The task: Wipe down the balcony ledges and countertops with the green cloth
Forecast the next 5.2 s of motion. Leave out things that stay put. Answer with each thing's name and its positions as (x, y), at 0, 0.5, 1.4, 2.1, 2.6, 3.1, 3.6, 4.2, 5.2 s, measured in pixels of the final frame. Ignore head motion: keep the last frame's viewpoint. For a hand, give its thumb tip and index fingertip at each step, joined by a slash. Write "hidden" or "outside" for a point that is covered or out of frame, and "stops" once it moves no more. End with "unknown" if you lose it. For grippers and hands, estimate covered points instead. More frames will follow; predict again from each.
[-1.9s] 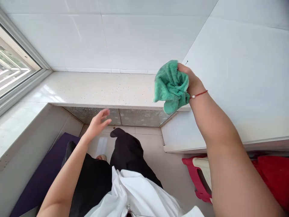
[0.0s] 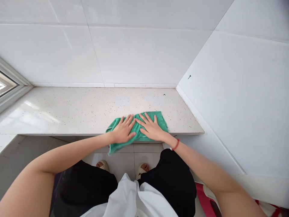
green cloth: (137, 130) (147, 99) (172, 128) (170, 98) (118, 97) (66, 116) (178, 120) (84, 125) (50, 99)
left hand: (137, 132)/(135, 118) (147, 93)/(147, 89) (177, 123)/(175, 114) (173, 92)/(175, 88) (115, 93)/(119, 91) (65, 110)/(65, 103) (179, 117)/(176, 109) (76, 124)/(77, 114) (36, 97)/(36, 94)
right hand: (138, 129)/(134, 119) (148, 93)/(145, 91) (177, 121)/(174, 114) (171, 91)/(170, 91) (116, 92)/(120, 89) (65, 117)/(64, 110) (178, 119)/(175, 112) (79, 127)/(79, 116) (39, 97)/(37, 94)

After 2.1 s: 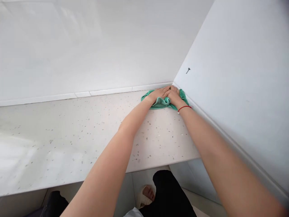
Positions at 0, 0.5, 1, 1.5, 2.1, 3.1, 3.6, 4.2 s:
green cloth: (164, 99) (97, 108) (11, 153) (180, 130) (38, 164) outside outside hidden
left hand: (168, 92)/(169, 86) (91, 104)/(98, 98) (4, 145)/(14, 130) (181, 128)/(175, 115) (19, 170)/(27, 148) outside outside unknown
right hand: (165, 91)/(164, 89) (92, 102)/(99, 97) (2, 157)/(6, 143) (179, 129)/(175, 119) (26, 171)/(31, 150) outside outside unknown

